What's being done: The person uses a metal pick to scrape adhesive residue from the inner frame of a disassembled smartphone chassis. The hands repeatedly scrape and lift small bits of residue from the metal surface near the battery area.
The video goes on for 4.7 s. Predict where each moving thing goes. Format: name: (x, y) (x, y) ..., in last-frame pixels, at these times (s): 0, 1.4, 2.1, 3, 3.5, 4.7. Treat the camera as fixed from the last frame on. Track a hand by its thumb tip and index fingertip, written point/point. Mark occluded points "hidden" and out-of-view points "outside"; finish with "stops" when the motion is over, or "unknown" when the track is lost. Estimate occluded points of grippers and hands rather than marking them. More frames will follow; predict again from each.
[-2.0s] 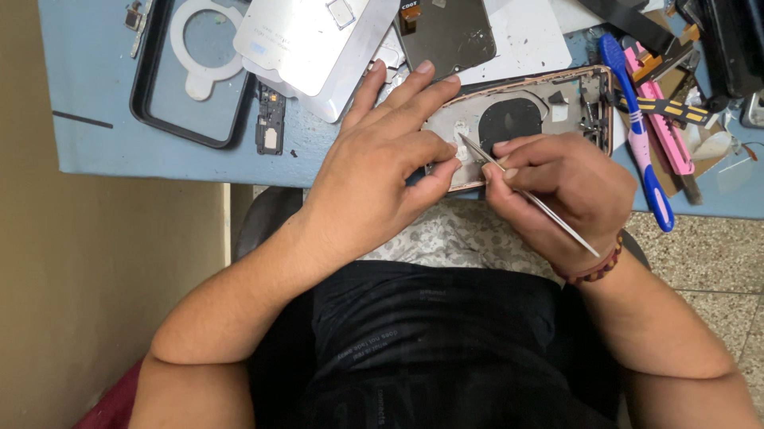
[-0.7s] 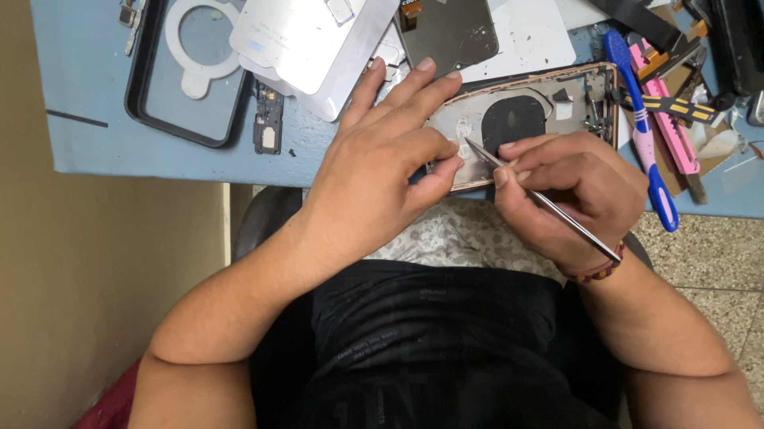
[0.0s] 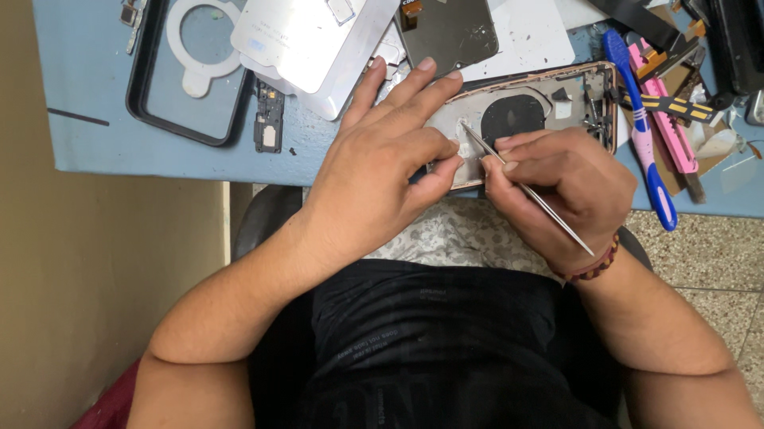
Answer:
metal pick (tweezers): (528, 189) (543, 198) (535, 192) (541, 194) (534, 186) (533, 189)
left hand: (456, 167)/(442, 161) (457, 173)/(449, 161) (457, 170)/(453, 149) stops

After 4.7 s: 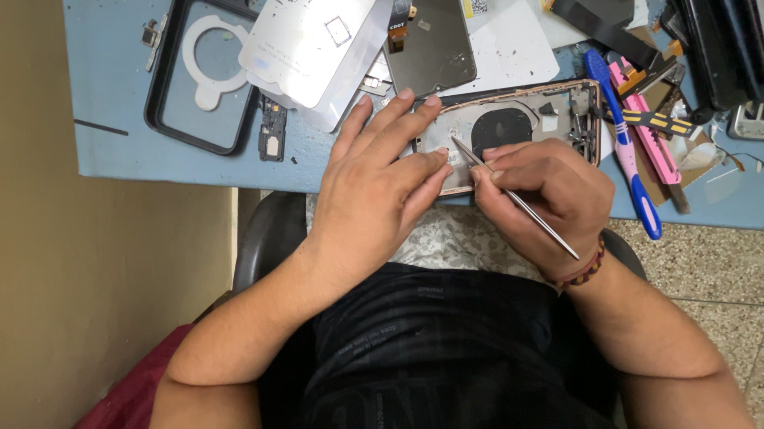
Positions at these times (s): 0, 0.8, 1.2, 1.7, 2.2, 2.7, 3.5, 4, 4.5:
metal pick (tweezers): (516, 198) (520, 192) (529, 211) (519, 200) (514, 190) (521, 199) (520, 188) (514, 198) (509, 192)
right hand: (475, 176)/(500, 176) (489, 166)/(512, 173) (489, 174)/(518, 188) (477, 172)/(504, 176) (477, 170)/(500, 170) (479, 173)/(503, 176) (480, 163)/(504, 165) (473, 175)/(496, 175) (469, 167)/(492, 169)

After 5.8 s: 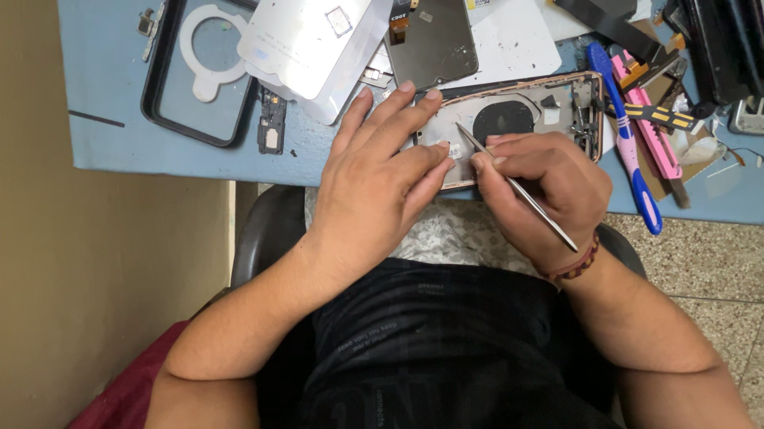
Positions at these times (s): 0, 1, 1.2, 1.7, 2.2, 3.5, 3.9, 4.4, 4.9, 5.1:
metal pick (tweezers): (517, 187) (523, 192) (521, 193) (523, 189) (529, 192) (534, 195) (515, 188) (521, 176) (524, 193) (524, 194)
right hand: (481, 159)/(502, 163) (484, 161)/(508, 169) (481, 166)/(504, 168) (480, 162)/(506, 165) (485, 160)/(512, 168) (488, 161)/(513, 170) (473, 162)/(497, 162) (485, 153)/(501, 148) (485, 164)/(508, 166) (482, 161)/(509, 164)

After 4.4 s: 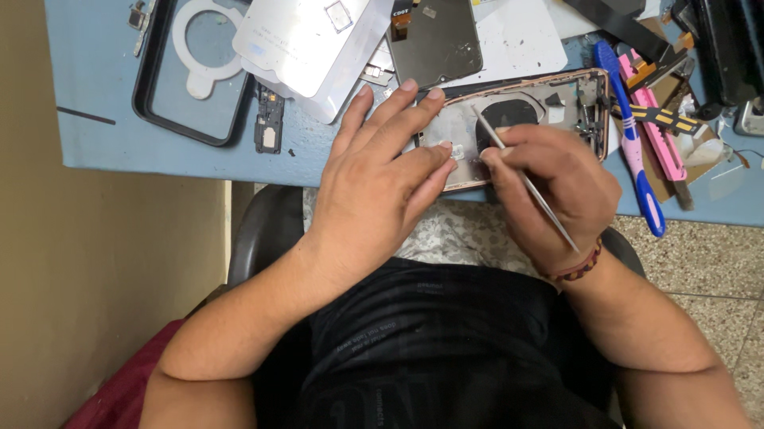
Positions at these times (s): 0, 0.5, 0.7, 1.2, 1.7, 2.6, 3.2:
metal pick (tweezers): (525, 180) (528, 197) (528, 198) (532, 197) (525, 208) (549, 230) (552, 230)
left hand: (451, 172)/(445, 153) (450, 171)/(444, 152) (449, 171)/(445, 153) (450, 174)/(443, 154) (451, 177)/(441, 156) (443, 172)/(445, 158) (434, 150)/(431, 132)
right hand: (488, 156)/(505, 151) (488, 166)/(512, 169) (486, 164)/(513, 167) (490, 166)/(514, 168) (483, 181)/(508, 182) (505, 191)/(534, 202) (508, 197)/(543, 202)

